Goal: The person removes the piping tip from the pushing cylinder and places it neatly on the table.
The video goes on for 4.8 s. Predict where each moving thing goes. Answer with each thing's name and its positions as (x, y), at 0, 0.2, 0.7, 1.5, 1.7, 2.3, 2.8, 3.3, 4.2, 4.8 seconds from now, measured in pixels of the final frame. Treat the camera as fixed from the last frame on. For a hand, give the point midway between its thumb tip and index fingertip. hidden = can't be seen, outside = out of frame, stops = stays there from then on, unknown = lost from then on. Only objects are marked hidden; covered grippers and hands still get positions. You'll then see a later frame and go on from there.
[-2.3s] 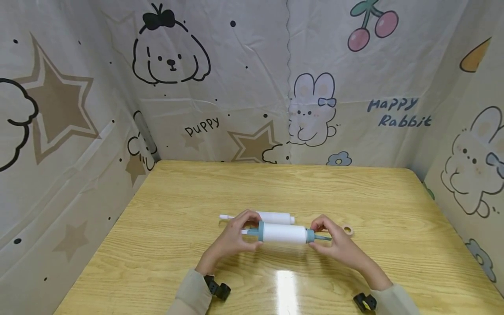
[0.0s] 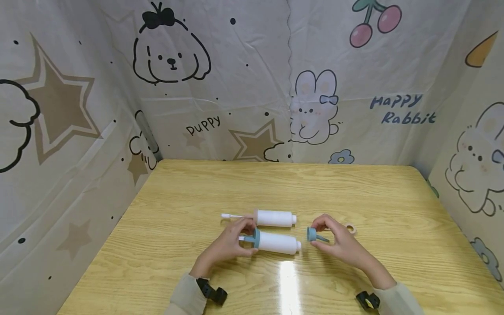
blue coupler ring: (311, 234) (311, 234) (311, 235) (309, 235) (306, 234) (294, 237) (292, 239) stops
blue piping tip: (321, 238) (321, 238) (320, 239) (319, 240) (316, 240) hidden hidden (298, 242) (292, 240) (285, 238)
left hand: (257, 237) (256, 239) (255, 241) (252, 228) (258, 228) (282, 235) (288, 238) (286, 238) stops
right hand: (309, 233) (309, 233) (308, 234) (307, 235) (304, 234) (292, 237) stops

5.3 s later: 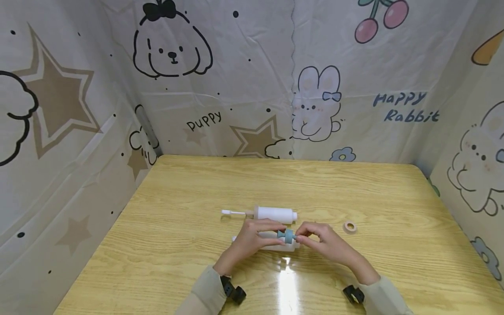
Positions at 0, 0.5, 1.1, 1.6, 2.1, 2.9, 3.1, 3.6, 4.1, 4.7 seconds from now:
blue coupler ring: (289, 236) (289, 233) (302, 231) (320, 232) (339, 235) (359, 239) (359, 240) (360, 242) (359, 247) hidden
blue piping tip: (285, 235) (282, 232) (283, 228) (295, 229) (311, 234) (330, 237) (331, 238) (332, 240) (334, 243) (336, 247)
left hand: (283, 234) (282, 231) (282, 227) (293, 227) (309, 232) (326, 235) (328, 236) (329, 237) (331, 241) (335, 245)
right hand: (295, 236) (287, 231) (299, 230) (317, 231) (335, 234) (354, 237) (355, 238) (355, 241) (353, 246) unknown

